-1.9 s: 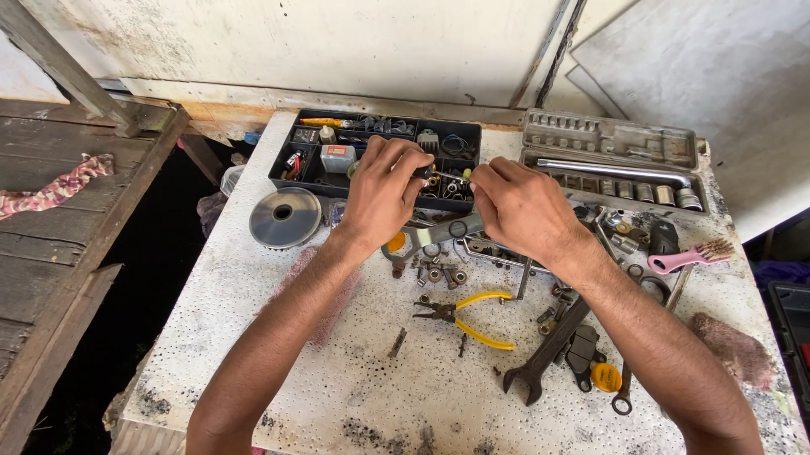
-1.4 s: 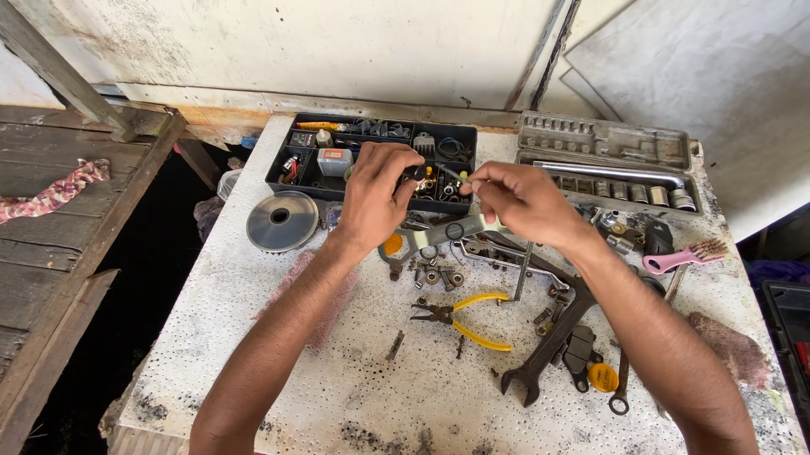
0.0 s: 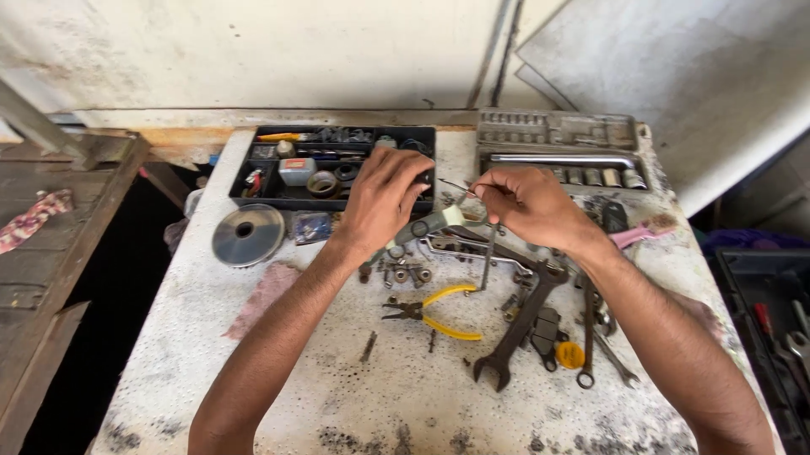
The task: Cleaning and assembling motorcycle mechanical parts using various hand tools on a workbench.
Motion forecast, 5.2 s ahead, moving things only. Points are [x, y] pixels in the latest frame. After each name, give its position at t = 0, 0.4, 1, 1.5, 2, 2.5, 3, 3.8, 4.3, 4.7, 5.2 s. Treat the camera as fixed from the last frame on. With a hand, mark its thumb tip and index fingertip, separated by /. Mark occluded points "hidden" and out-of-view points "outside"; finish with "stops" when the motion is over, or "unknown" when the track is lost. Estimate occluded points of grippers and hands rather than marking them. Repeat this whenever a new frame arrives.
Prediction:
black cylindrical part with white flange: [425, 178] [554, 167] [617, 180] [665, 191] [586, 186] [406, 177] [278, 173] [279, 177] [286, 180] stops
thin metal rod: [457, 187] [627, 190] [692, 273] [735, 280] hidden hidden hidden hidden hidden hidden hidden
left hand: [425, 186]/[428, 163] [549, 183]/[557, 158] [655, 217]/[670, 205] [655, 209]/[677, 177] [590, 203]/[594, 171] [409, 201]/[400, 161] [243, 183]/[238, 163] [252, 184]/[253, 174] [257, 185]/[258, 173] stops
right hand: [484, 191]/[475, 197] [641, 202]/[629, 194] [687, 238]/[690, 231] [680, 195]/[673, 203] [600, 185]/[604, 198] [434, 176]/[431, 174] [307, 181]/[306, 167] [287, 183]/[284, 168] [293, 192]/[296, 176] [304, 189]/[316, 184] [304, 170]/[307, 162]

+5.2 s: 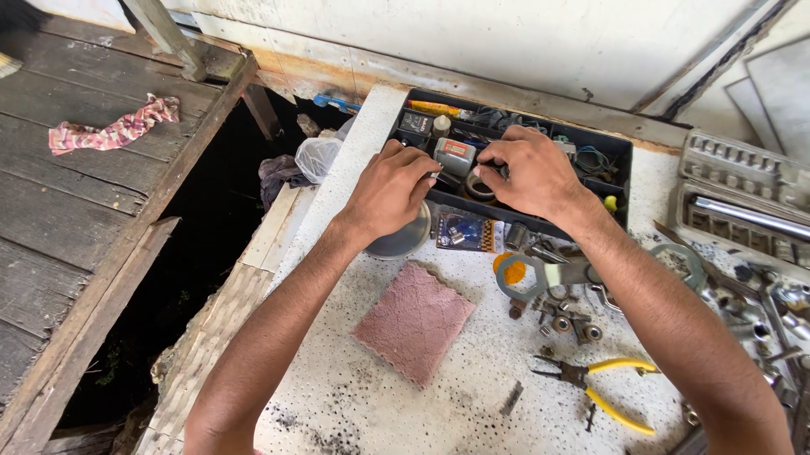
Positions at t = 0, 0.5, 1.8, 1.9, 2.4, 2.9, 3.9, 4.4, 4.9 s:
blue bulb blister pack with white back: [467, 233] [467, 233] [513, 226] [538, 224] [597, 224] [573, 228] [595, 234] [599, 242] [575, 219]
left hand: [429, 181]/[434, 170] [490, 223]/[493, 204] [503, 233]/[502, 221] [528, 232]/[528, 219] [566, 218]/[573, 213] [545, 225]/[550, 202] [587, 261]/[599, 208] [586, 248]/[590, 212] [552, 213]/[558, 224]
right hand: [482, 172]/[485, 162] [547, 223]/[552, 207] [543, 238]/[545, 228] [573, 234]/[568, 228] [641, 237]/[631, 229] [621, 276]/[622, 270] [604, 258]/[607, 253] [616, 248]/[625, 240] [594, 247]/[609, 242]

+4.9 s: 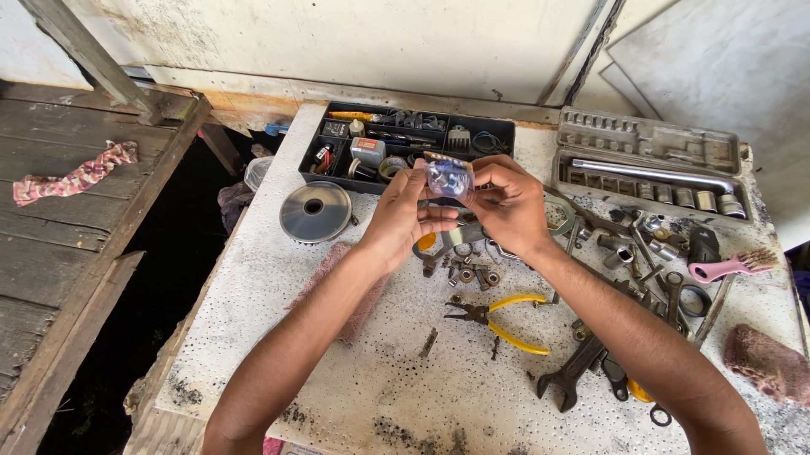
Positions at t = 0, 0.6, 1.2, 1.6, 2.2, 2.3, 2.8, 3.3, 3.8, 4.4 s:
blue bulb blister pack with white back: [448, 176] [464, 183] [447, 176] [445, 173] [454, 177] [453, 177] [445, 191] [453, 192] [462, 199] [461, 202]
left hand: [417, 168]/[434, 181] [435, 168]/[453, 172] [427, 170]/[434, 157] [426, 169]/[437, 155] [437, 186]/[450, 166] [437, 187]/[451, 167] [461, 186]/[452, 184] [467, 187]/[462, 181] [469, 193]/[471, 181] [463, 192]/[474, 188]
right hand: [460, 193]/[465, 185] [476, 191]/[462, 160] [485, 169]/[472, 158] [465, 214]/[459, 193] [467, 189]/[470, 170] [469, 189]/[471, 170] [456, 206]/[468, 191] [477, 200]/[469, 193] [486, 184]/[479, 186] [485, 189]/[477, 188]

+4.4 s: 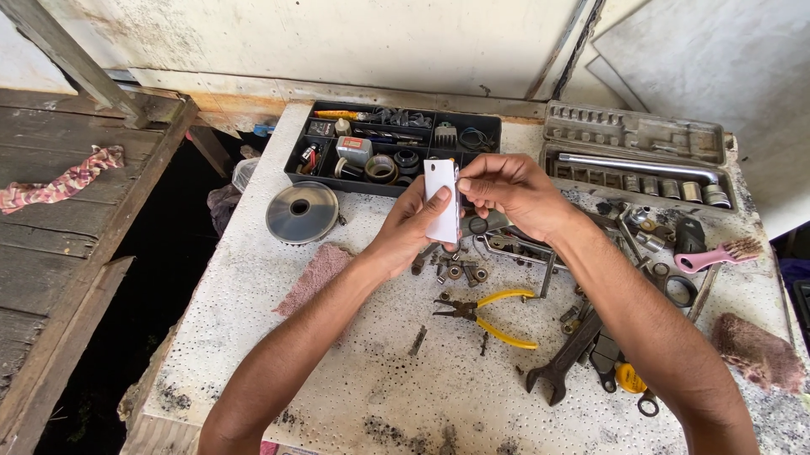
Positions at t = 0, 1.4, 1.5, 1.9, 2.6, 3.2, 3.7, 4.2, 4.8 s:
blue bulb blister pack with white back: [442, 200] [434, 180] [437, 180] [432, 174] [440, 166] [437, 170] [442, 182] [446, 176] [429, 165]
left hand: [443, 190]/[456, 185] [445, 183]/[433, 167] [448, 182]/[435, 164] [444, 177]/[430, 162] [434, 173]/[434, 153] [439, 197]/[430, 164] [440, 197]/[437, 168] [428, 186]/[433, 155] [407, 174]/[401, 169]
right hand: [465, 187]/[458, 185] [458, 167]/[459, 167] [460, 169]/[464, 168] [453, 187]/[456, 185] [465, 193]/[467, 185] [452, 193]/[458, 173] [455, 209]/[443, 139] [452, 200]/[451, 128] [460, 168]/[452, 155]

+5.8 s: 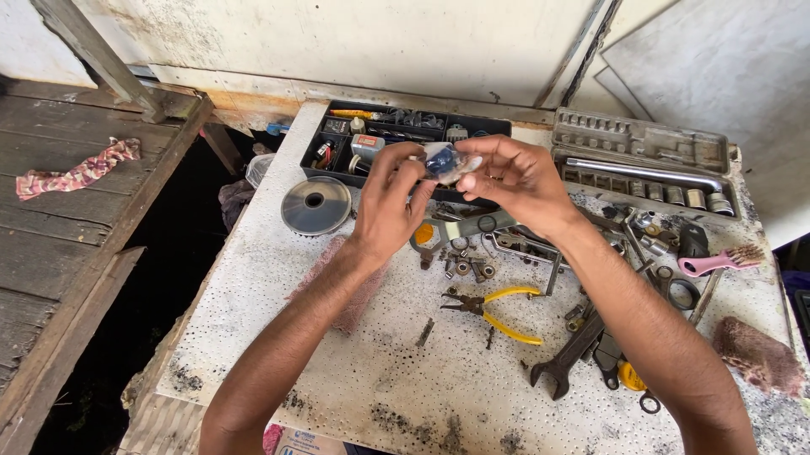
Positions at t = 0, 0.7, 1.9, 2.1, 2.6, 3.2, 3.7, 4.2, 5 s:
blue bulb blister pack with white back: [445, 163] [460, 148] [496, 129] [494, 131] [493, 133] [477, 143] [481, 130] [481, 132] [470, 140]
gray finned metal regulator: [456, 133] hidden [457, 132] [461, 138] [465, 130] [459, 127] [492, 116] [509, 132] [490, 143]
left hand: [434, 181]/[419, 177] [427, 181]/[408, 164] [455, 141]/[459, 117] [455, 154]/[453, 131] [456, 139]/[463, 117] [453, 140]/[462, 117] [493, 127]/[488, 109] [493, 134]/[490, 120] [465, 154]/[472, 131]
right hand: [465, 184]/[458, 148] [493, 156]/[488, 129] [518, 124]/[519, 117] [518, 126]/[516, 120] [516, 128]/[514, 120] [497, 137]/[494, 129] [493, 126]/[492, 107] [518, 135]/[515, 119] [493, 126]/[484, 123]

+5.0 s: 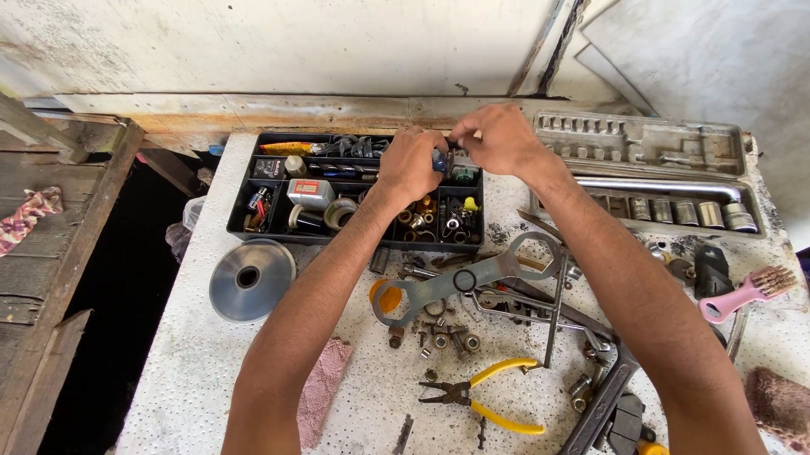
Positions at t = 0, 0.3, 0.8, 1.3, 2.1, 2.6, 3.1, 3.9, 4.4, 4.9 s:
steel socket: [380, 259] [380, 259] [380, 259] [380, 259] [379, 254] [382, 245] [462, 276] [656, 267] [785, 279] [760, 249]
left hand: [436, 180]/[441, 150] [437, 179]/[442, 152] [434, 178]/[426, 159] [417, 236]/[404, 210] [388, 288]/[366, 276] [382, 266]/[361, 263] [452, 315]/[435, 296] [676, 318]/[679, 281] [807, 313]/outside [784, 275]/outside
right hand: [465, 144]/[454, 140] [467, 173]/[458, 159] [482, 182]/[479, 159] [487, 273]/[479, 234] [419, 282]/[406, 260] [464, 272]/[450, 247] [512, 299]/[475, 282] [734, 314]/[715, 276] outside [758, 318]/[754, 280]

